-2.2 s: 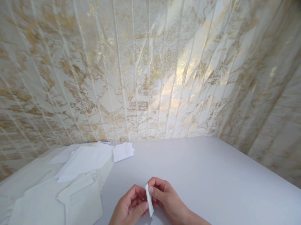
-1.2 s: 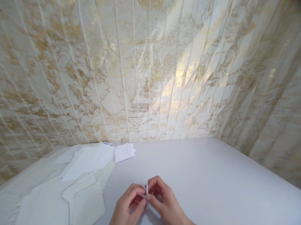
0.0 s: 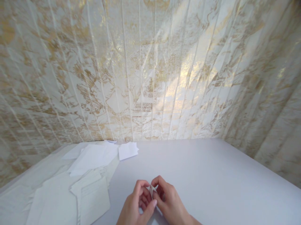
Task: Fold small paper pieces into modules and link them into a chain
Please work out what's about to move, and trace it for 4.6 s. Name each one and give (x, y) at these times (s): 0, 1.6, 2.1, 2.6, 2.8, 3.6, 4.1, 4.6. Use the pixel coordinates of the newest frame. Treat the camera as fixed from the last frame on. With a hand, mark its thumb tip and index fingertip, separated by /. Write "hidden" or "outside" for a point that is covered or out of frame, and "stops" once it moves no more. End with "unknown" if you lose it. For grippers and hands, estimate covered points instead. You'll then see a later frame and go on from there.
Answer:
small folded white paper piece: (152, 191) (153, 199) (149, 189) (147, 191) (147, 191) (150, 194) (150, 192) (149, 197)
right hand: (155, 195)/(151, 192) (153, 188)/(153, 196) (153, 190)/(152, 182) (156, 197)/(148, 202) (158, 197)/(149, 198) (154, 194)/(151, 197) (160, 193)/(154, 200) (155, 194)/(153, 197)

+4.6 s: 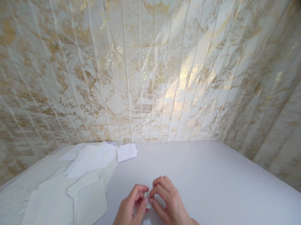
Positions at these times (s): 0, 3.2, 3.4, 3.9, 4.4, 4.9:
small folded white paper piece: (147, 200) (151, 203) (150, 194) (148, 190) (148, 191) (150, 193)
right hand: (154, 197)/(151, 200) (154, 191)/(155, 200) (154, 188)/(157, 199) (153, 188)/(151, 189) (154, 191)/(153, 193) (153, 188)/(154, 194)

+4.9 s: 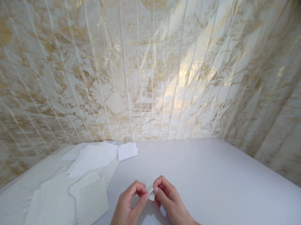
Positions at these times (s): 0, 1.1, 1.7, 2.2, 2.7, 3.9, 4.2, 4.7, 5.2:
small folded white paper piece: (150, 191) (152, 198) (153, 196) (155, 190) (148, 193) (150, 194) (150, 195) (150, 199) (149, 193)
left hand: (149, 192)/(145, 200) (152, 195)/(149, 203) (152, 192)/(145, 207) (149, 191)/(149, 196) unknown
right hand: (154, 186)/(154, 192) (153, 189)/(153, 188) (156, 186)/(153, 186) (155, 188)/(158, 195) (154, 205)/(147, 197) (152, 192)/(154, 190) (153, 190)/(154, 192) (151, 193)/(152, 196) (151, 191)/(149, 193)

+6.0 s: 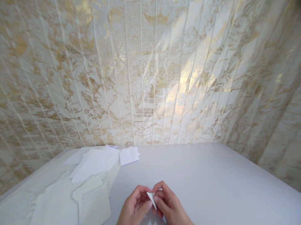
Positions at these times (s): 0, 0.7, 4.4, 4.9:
small folded white paper piece: (151, 199) (153, 202) (152, 205) (153, 201)
right hand: (154, 194)/(153, 196) (151, 202)/(153, 198) (155, 203)/(155, 199) (152, 204)/(154, 198)

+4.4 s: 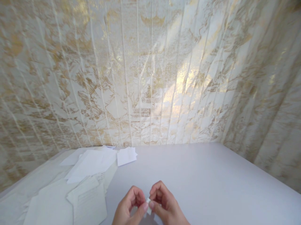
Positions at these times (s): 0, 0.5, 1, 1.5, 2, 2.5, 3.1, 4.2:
right hand: (151, 203)/(152, 199) (148, 204)/(150, 198) (155, 200)/(150, 205) (148, 209)/(148, 212) (150, 196)/(152, 200) (149, 198)/(153, 202) (149, 199)/(153, 195) (151, 207)/(147, 205)

